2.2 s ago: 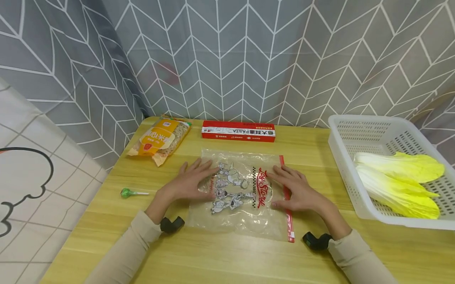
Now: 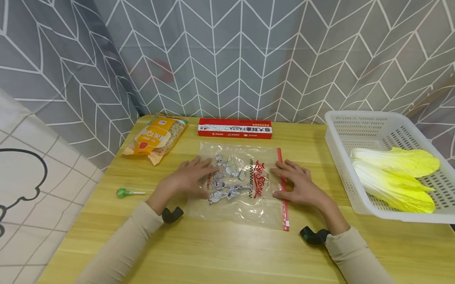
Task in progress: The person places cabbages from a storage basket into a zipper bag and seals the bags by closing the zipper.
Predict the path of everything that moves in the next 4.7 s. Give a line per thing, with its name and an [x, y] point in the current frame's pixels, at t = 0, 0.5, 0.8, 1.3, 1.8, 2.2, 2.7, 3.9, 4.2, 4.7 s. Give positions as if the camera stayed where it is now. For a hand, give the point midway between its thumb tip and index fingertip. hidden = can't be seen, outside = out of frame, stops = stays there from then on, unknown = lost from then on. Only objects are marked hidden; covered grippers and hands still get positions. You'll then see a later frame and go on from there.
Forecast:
left hand: [212, 182] [222, 170] [248, 167] [263, 181] [260, 174] [258, 173] [257, 171] stops
right hand: [270, 183] [271, 177] [278, 171] [281, 174] [280, 174] [279, 175] stops

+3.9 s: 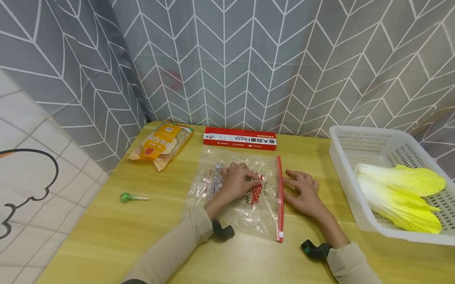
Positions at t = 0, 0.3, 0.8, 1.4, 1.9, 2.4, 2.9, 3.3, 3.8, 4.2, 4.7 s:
left hand: [260, 181] [260, 182] [260, 178] [258, 172] stops
right hand: [280, 186] [280, 187] [280, 187] [280, 186] [279, 186] [280, 185] [280, 182] [282, 173] [297, 166] [317, 159] [347, 152]

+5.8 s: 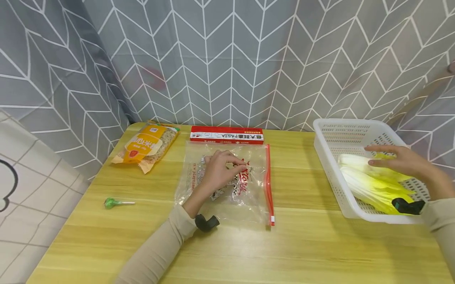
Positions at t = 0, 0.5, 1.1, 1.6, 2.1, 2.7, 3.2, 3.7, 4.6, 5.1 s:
yellow and white napa cabbage: [380, 166] [380, 166] [378, 166] [379, 166] [376, 164] [376, 156] [371, 149] [365, 144] [345, 144] [327, 148]
right hand: [368, 156] [371, 162] [375, 161] [379, 162] [380, 155] [385, 143] [384, 137] [375, 133] [354, 134] [334, 135]

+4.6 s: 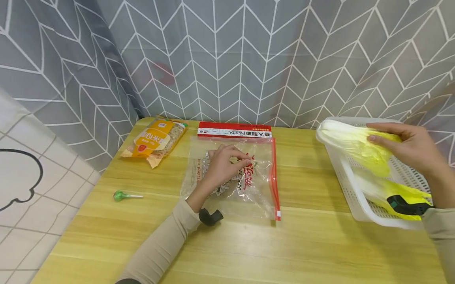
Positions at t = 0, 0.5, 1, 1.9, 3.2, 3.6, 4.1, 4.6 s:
yellow and white napa cabbage: [359, 144] [340, 147] [324, 152] [308, 165] [280, 170] [272, 174] [272, 177] [272, 178]
right hand: [369, 133] [347, 134] [331, 140] [311, 154] [283, 160] [276, 165] [280, 171] [288, 169]

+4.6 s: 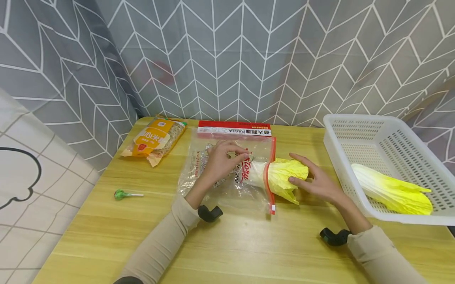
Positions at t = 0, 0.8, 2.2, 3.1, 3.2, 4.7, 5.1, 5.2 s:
yellow and white napa cabbage: [272, 175] [269, 174] [255, 174] [248, 185] [249, 183] [255, 183] stops
right hand: [288, 167] [288, 167] [271, 164] [264, 176] [265, 174] [271, 170] stops

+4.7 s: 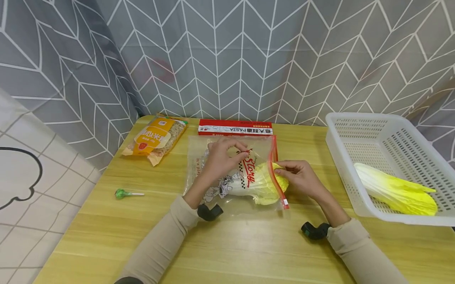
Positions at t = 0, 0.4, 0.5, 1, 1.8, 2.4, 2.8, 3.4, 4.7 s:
clear printed zipper bag with red seal: [234, 171] [233, 169] [232, 170] [232, 169] [224, 168] stops
yellow and white napa cabbage: [256, 182] [255, 180] [255, 182] [256, 180] [245, 189] [245, 181] stops
left hand: [246, 153] [245, 145] [245, 148] [244, 147] [241, 143] [239, 141] [239, 141] [241, 142] [242, 143]
right hand: [273, 170] [271, 169] [271, 169] [273, 166] [262, 178] [265, 166] [275, 159] [306, 147] [378, 157]

